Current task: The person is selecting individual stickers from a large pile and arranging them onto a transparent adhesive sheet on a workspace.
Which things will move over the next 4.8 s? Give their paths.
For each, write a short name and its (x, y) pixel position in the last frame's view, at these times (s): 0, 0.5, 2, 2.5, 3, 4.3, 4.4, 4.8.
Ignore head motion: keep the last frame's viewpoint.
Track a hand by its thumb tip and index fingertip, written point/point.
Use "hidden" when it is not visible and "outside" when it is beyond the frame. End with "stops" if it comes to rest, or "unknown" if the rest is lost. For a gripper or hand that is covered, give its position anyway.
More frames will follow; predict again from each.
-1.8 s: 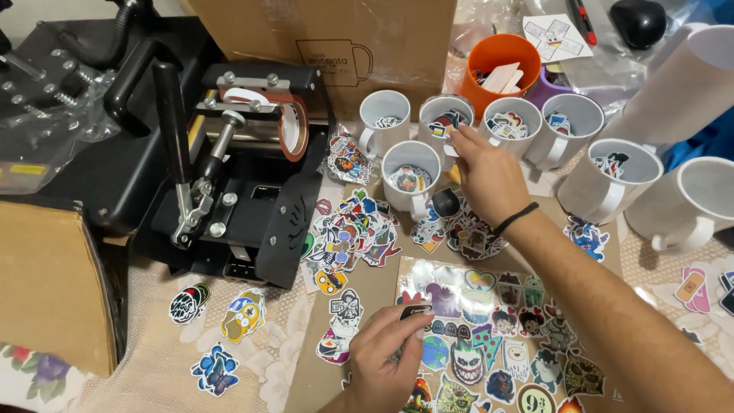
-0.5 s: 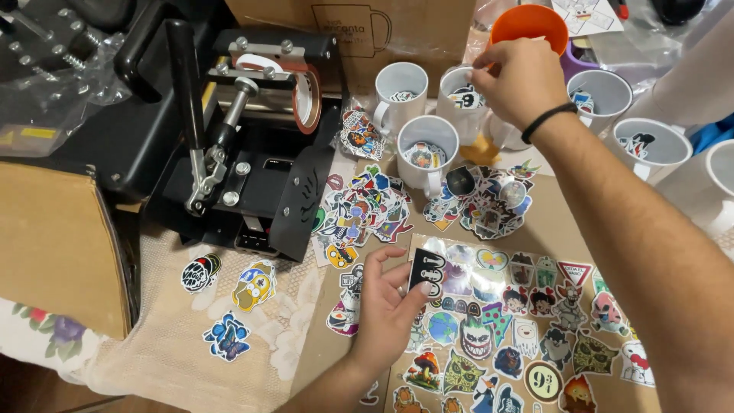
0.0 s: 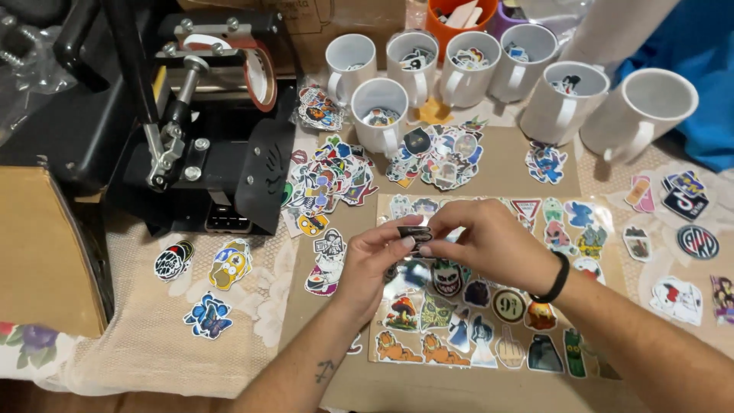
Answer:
black sticker with three ghost figures: (414, 235) (655, 254) (581, 309) stops
black-and-white astronaut sticker: (330, 244) (330, 244) (330, 244) (330, 244) (330, 244) (325, 258) (326, 255) (336, 223)
left hand: (414, 241)/(415, 229) (415, 245)/(422, 234) (364, 219)/(364, 206) (301, 326)/(306, 319) (334, 339)/(329, 319) (326, 293)/(307, 260) (326, 290)/(309, 260) (319, 287)/(312, 263)
right hand: (430, 245)/(425, 234) (668, 260)/(647, 235) (665, 265)/(685, 242) (644, 327)/(640, 309) (552, 299)/(546, 280) (329, 268)/(327, 250) (328, 258)/(325, 245) (336, 232)/(329, 216)

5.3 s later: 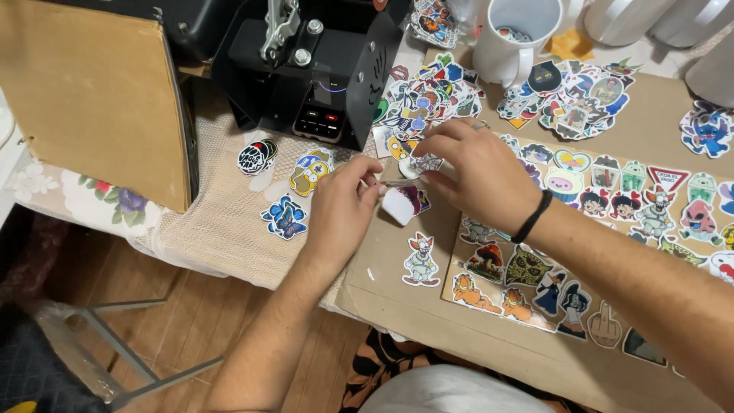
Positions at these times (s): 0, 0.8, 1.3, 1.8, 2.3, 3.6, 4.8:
sushi and chopsticks sticker: (396, 182) outside outside outside outside hidden outside
left hand: (378, 188)/(380, 175) (477, 185)/(476, 186) (419, 165)/(421, 170) (416, 166)/(420, 168) (416, 168)/(416, 171) (388, 176)/(388, 182) (388, 176)/(387, 180)
right hand: (429, 174)/(417, 154) outside outside outside outside (700, 323)/(692, 266) outside

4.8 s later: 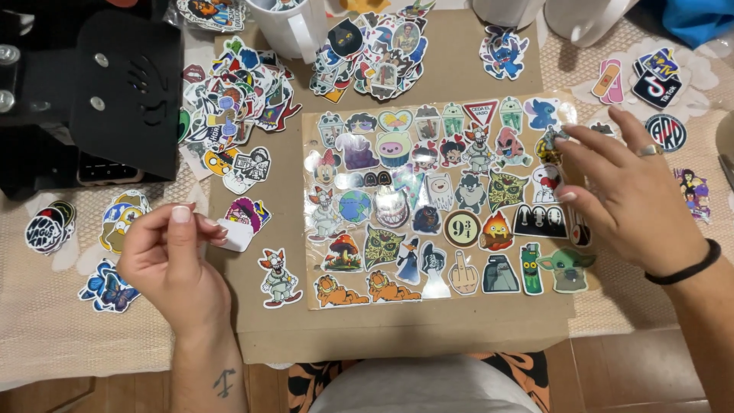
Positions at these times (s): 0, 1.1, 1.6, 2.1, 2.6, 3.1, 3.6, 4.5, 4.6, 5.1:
black-and-white astronaut sticker: (252, 165) (252, 165) (252, 165) (252, 165) (252, 165) (252, 165) (252, 165) (252, 165) (254, 164) (264, 127)
left hand: (180, 210)/(188, 213) (185, 209)/(190, 212) (187, 208)/(193, 211) (99, 102)/(114, 97) (87, 151)/(63, 111) (127, 133)/(123, 99) (250, 156)/(246, 123) (216, 148)/(203, 94) (214, 151)/(202, 93) (195, 143)/(190, 85)
right hand: (556, 194)/(554, 145) (561, 244)/(542, 189) (561, 236)/(539, 186) (438, 172)/(425, 127) (230, 132)/(228, 92) (237, 88)/(227, 72) (284, 135)/(286, 107) (260, 144)/(256, 131) (255, 153)/(254, 138) (269, 137)/(265, 127)

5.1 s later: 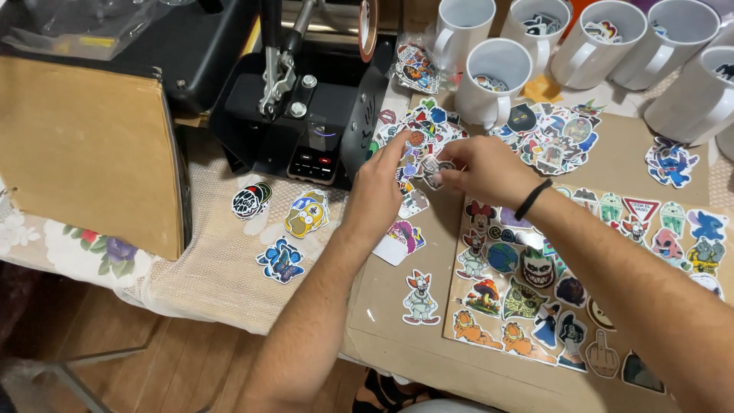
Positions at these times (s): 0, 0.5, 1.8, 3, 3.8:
black-and-white astronaut sticker: (435, 171) hidden (435, 224) stops
coffee cup sticker: hidden hidden hidden (557, 168) outside
small gray sticker with white backing: (390, 249) (389, 248) (393, 269) stops
left hand: (390, 171)/(409, 129) (396, 162)/(420, 132) (397, 183)/(415, 155) (409, 181)/(410, 162) (425, 173)/(429, 158)
right hand: (441, 180)/(436, 171) (402, 255)/(397, 227) (454, 187)/(448, 176) (569, 181)/(571, 180) outside

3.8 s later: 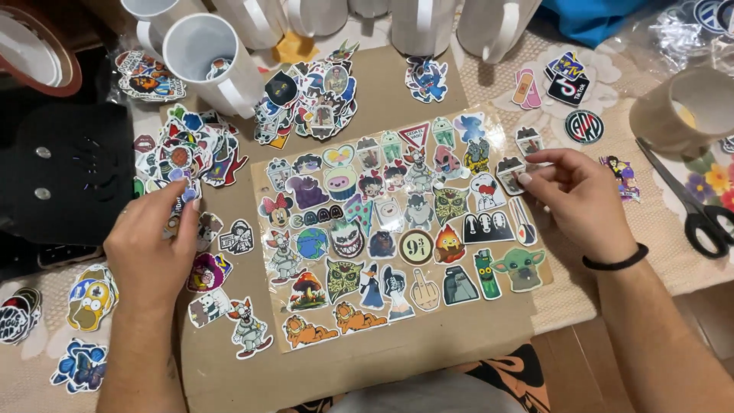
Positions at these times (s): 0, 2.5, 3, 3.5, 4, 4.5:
left hand: (187, 199)/(181, 183) (243, 363)/(187, 334) (186, 271)/(198, 253) (99, 203)/outside (75, 259)/outside (159, 292)/(161, 265)

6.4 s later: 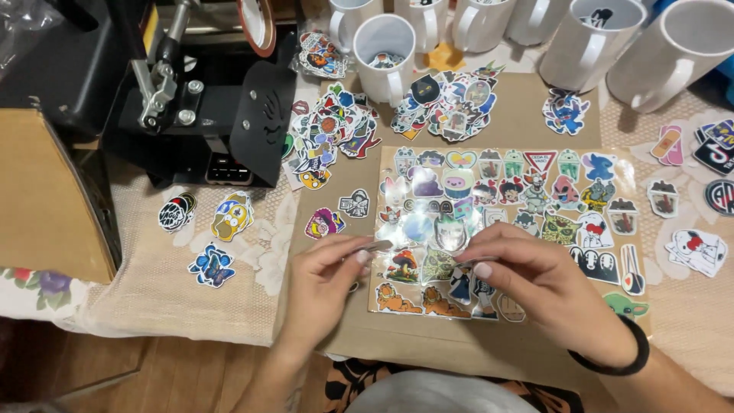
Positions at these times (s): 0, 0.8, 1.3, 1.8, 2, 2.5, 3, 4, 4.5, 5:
black-and-white astronaut sticker: (354, 203) (354, 203) (354, 203) (354, 203) (354, 203) (354, 203) (354, 207) (372, 216) (504, 243) (595, 259)
purple and magenta cartoon sticker: (325, 223) (325, 223) (325, 223) (325, 223) (325, 223) (325, 223) (325, 223) (325, 216) (477, 236) (548, 250)
small gray sticker with white backing: (376, 247) (477, 270) (587, 194) (622, 129) stops
small gray and white sticker: (470, 264) (483, 270) (588, 194) (622, 129) stops
left hand: (363, 255)/(370, 236) (470, 275)/(482, 257) (441, 262)/(449, 250) (315, 243)/(320, 233) (279, 235)/(281, 223) (340, 301)/(324, 249) (304, 281)/(311, 264) (332, 226)/(327, 210) (467, 237)/(496, 237) (559, 253)/(572, 243)
right hand: (475, 268)/(456, 256) (508, 271)/(500, 260) (610, 205)/(613, 188) (641, 124)/(673, 105) (640, 120)/(666, 121) (408, 234)/(407, 208) (360, 213)/(360, 191) (366, 196)/(357, 197) (506, 248)/(499, 233) (600, 271)/(594, 250)

